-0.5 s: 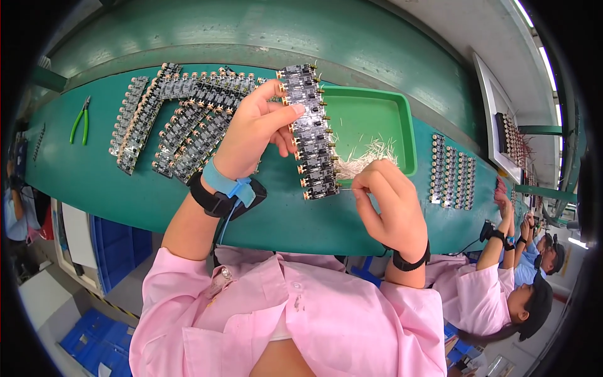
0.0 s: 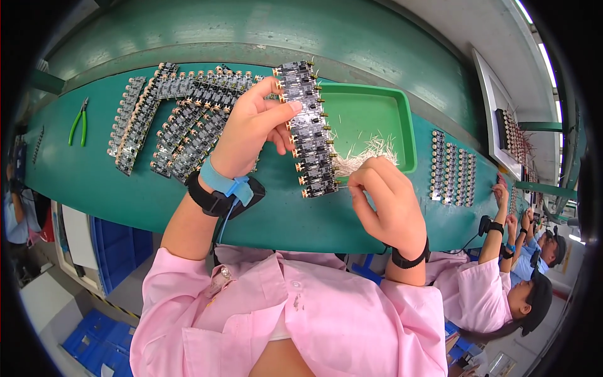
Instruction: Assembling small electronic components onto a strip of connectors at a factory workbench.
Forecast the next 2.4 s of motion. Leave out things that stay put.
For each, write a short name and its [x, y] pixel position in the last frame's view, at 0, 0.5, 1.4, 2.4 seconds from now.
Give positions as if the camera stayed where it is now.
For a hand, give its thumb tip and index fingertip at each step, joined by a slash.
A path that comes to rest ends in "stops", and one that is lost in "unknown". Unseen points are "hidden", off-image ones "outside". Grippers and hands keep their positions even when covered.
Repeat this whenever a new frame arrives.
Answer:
long black circuit board strip with connectors: [306, 129] [307, 130] [309, 133] [292, 113]
right hand: [360, 187]/[360, 185] [360, 188]/[359, 186] [351, 182]/[352, 180] [355, 149]/[346, 147]

